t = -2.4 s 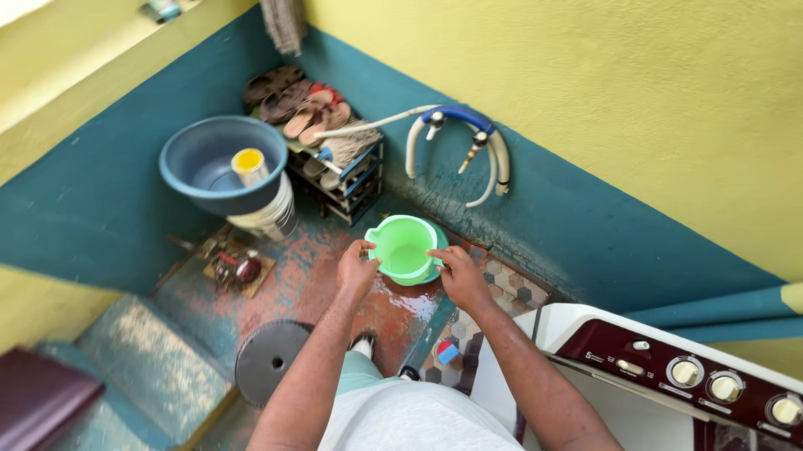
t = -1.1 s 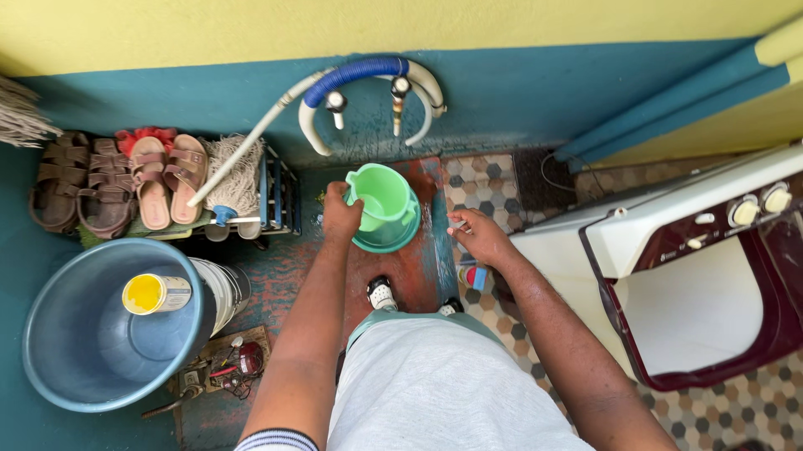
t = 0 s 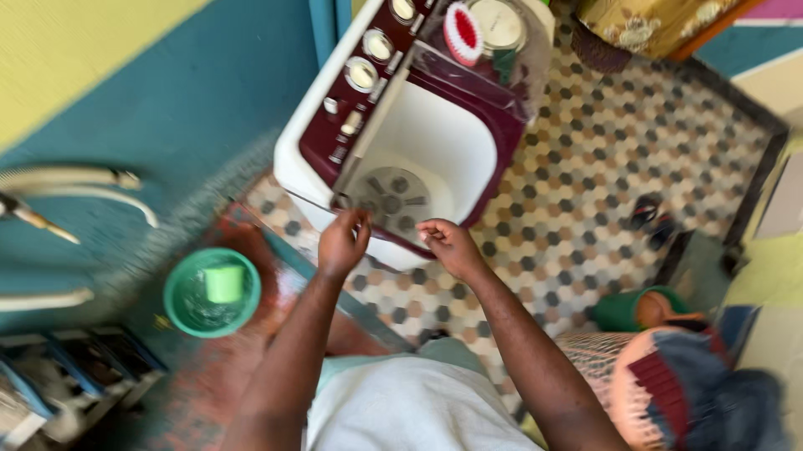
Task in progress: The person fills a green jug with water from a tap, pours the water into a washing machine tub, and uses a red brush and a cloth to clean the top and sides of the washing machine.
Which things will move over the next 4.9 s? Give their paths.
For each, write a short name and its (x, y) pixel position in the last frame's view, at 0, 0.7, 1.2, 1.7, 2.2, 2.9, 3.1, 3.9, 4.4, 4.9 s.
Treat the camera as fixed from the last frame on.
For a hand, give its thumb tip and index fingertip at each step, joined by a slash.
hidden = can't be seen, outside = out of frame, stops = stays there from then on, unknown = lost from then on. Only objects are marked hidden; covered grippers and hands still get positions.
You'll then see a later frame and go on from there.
left hand: (368, 223)/(368, 215) (419, 208)/(401, 186) (411, 208)/(396, 201) (414, 205)/(399, 198) (411, 200)/(397, 199) stops
right hand: (422, 235)/(419, 228) (480, 178)/(462, 150) (469, 172)/(436, 177) (383, 180)/(381, 168) (388, 207)/(372, 205) (377, 193)/(373, 182) (372, 194)/(361, 174) (406, 236)/(395, 241) (402, 176)/(399, 179) (388, 233)/(381, 236)

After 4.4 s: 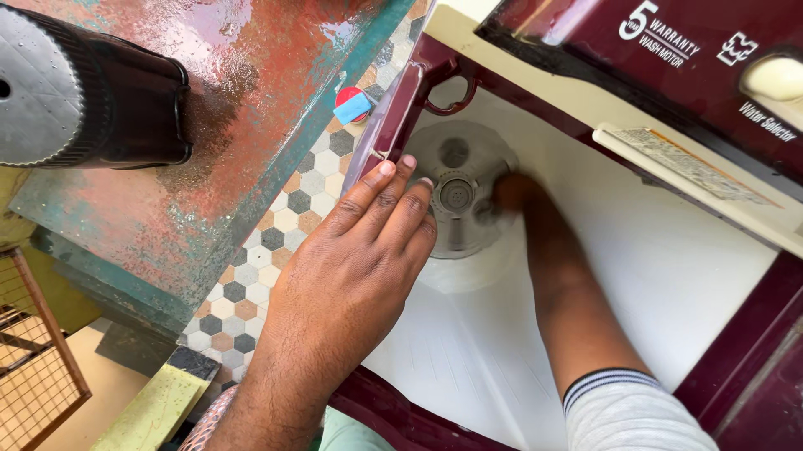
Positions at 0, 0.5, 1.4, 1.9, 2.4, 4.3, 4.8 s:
left hand: (411, 251)/(419, 210) (411, 245)/(420, 201) (409, 232)/(411, 201) (422, 230)/(430, 203) (413, 225)/(424, 199) unknown
right hand: (491, 199)/(487, 193) (379, 168)/(375, 155) (447, 125)/(463, 108) (391, 157)/(399, 139) (442, 235)/(438, 224) unknown

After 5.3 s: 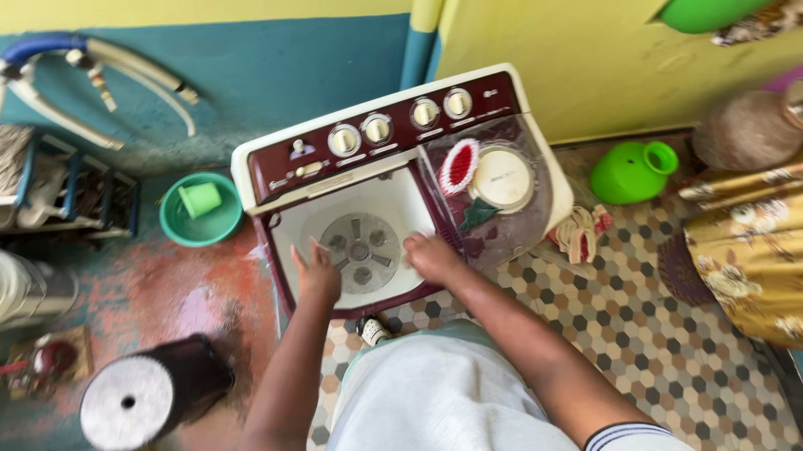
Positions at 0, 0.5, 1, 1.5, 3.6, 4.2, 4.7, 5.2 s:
red scrub brush with white bristles: (459, 167) (460, 175) (454, 170) (477, 163) (389, 179) (387, 213) (420, 232) (470, 198)
dark green scouring cloth: (478, 215) (478, 215) (478, 220) (479, 226) (353, 223) hidden hidden (456, 232)
left hand: (342, 279)/(344, 262) (435, 253)/(429, 234) (491, 240)/(487, 225) (486, 237)/(474, 233) (347, 187)/(354, 215) (350, 244)/(353, 224) (422, 216)/(426, 222) (457, 212)/(458, 221)
right hand: (408, 261)/(405, 258) (456, 178)/(486, 154) (442, 192)/(466, 141) (490, 162)/(478, 143) (387, 196)/(385, 172) (404, 216)/(393, 191) (431, 218)/(434, 199) (479, 204)/(478, 174)

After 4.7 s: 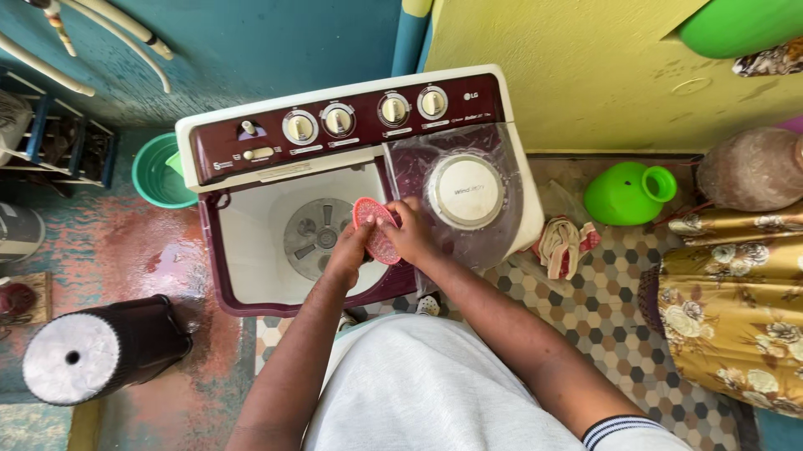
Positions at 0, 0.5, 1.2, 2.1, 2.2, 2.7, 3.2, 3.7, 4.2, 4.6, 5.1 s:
red scrub brush with white bristles: (375, 231) (437, 199) (455, 144) (513, 236) (547, 226) (546, 247) (547, 175) (512, 163) (490, 153) (501, 165) (519, 156)
dark green scouring cloth: hidden (411, 236) (406, 256) (409, 278) (412, 278) (405, 287) (403, 271) (406, 283) (405, 285) (409, 288) (411, 281)
left hand: (370, 219)/(378, 224) (410, 218)/(414, 226) (404, 245)/(409, 238) (405, 266)/(411, 258) (408, 264)/(412, 254) (407, 273)/(409, 263) (415, 265)/(400, 269) (418, 272)/(404, 277) (419, 273)/(407, 277) (423, 280)/(410, 285) (426, 275)/(411, 280)
right hand: (376, 224)/(384, 203) (429, 215)/(431, 182) (442, 154)/(438, 136) (507, 245)/(516, 215) (534, 233)/(555, 209) (533, 257)/(552, 232) (532, 187)/(550, 160) (511, 182)/(503, 154) (489, 168)/(480, 153) (492, 187)/(483, 165) (515, 161)/(518, 138)

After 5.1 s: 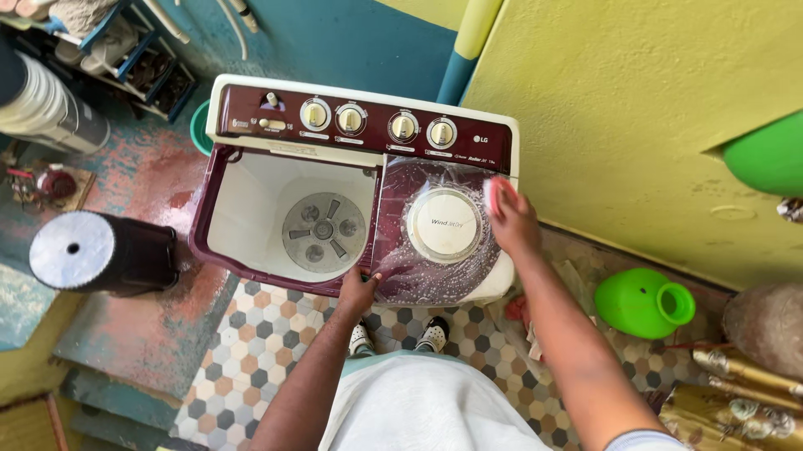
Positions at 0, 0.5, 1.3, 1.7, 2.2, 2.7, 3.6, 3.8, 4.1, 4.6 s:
red scrub brush with white bristles: (499, 197) (490, 222) (480, 243) (449, 222) (460, 198) (492, 250) (529, 286) (525, 287) (499, 270) (439, 209)
dark green scouring cloth: (365, 276) (361, 265) (364, 268) (365, 270) (370, 277) hidden hidden hidden (351, 273) (387, 185)
left hand: (380, 276)/(367, 276) (376, 266)/(368, 268) (379, 271)/(366, 271) (381, 270)/(368, 271) (387, 271)/(375, 285) (384, 275)/(361, 284) (374, 275)/(360, 286) (375, 278)/(359, 285) (358, 278)/(359, 270) (402, 179)/(405, 222)
right hand: (492, 198)/(507, 181) (472, 233)/(480, 220) (464, 248)/(472, 226) (433, 239)/(441, 220) (442, 206)/(451, 196) (477, 263)/(514, 233) (536, 285)/(533, 275) (528, 283)/(527, 274) (494, 268)/(515, 244) (417, 237)/(438, 175)

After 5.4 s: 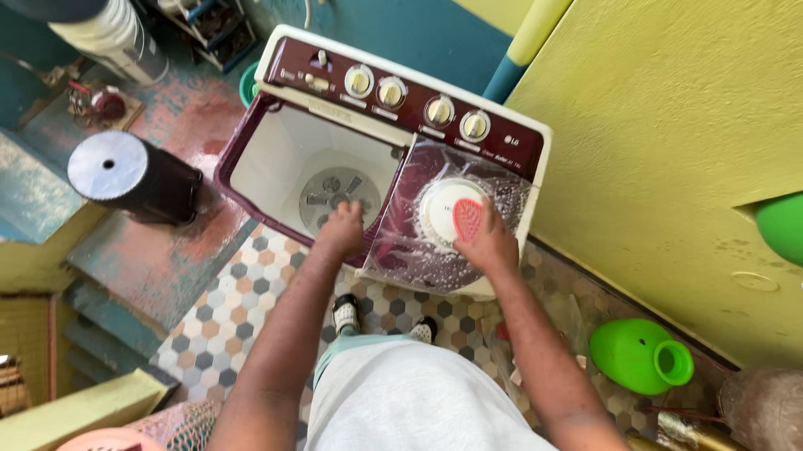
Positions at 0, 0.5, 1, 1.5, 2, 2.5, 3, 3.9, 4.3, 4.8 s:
light green plastic jug: (267, 80) (267, 80) (267, 80) (267, 80) (267, 80) (267, 80) (267, 80) (267, 80) (267, 80) (294, 83)
red scrub brush with white bristles: (468, 220) (455, 208) (403, 208) (252, 198) (205, 172) (186, 159) (182, 183) (182, 183) hidden hidden
dark green scouring cloth: (353, 204) (324, 215) (239, 233) (190, 221) (141, 190) (138, 175) (165, 206) (165, 206) hidden hidden
left hand: (353, 230)/(357, 208) (317, 228)/(318, 216) (210, 233)/(204, 247) (110, 210)/(112, 207) (52, 157)/(52, 156) (61, 132)/(55, 132) (87, 161)/(74, 156) (215, 50)/(216, 47) (262, 91)/(263, 83) (278, 92)/(280, 88)
right hand: (455, 246)/(485, 197) (417, 233)/(434, 189) (355, 210)/(366, 199) (144, 166)/(136, 177) (110, 134)/(124, 129) (82, 110)/(86, 106) (85, 114)/(96, 112) (239, 66)/(242, 52) (279, 84)/(271, 76) (281, 93)/(281, 91)

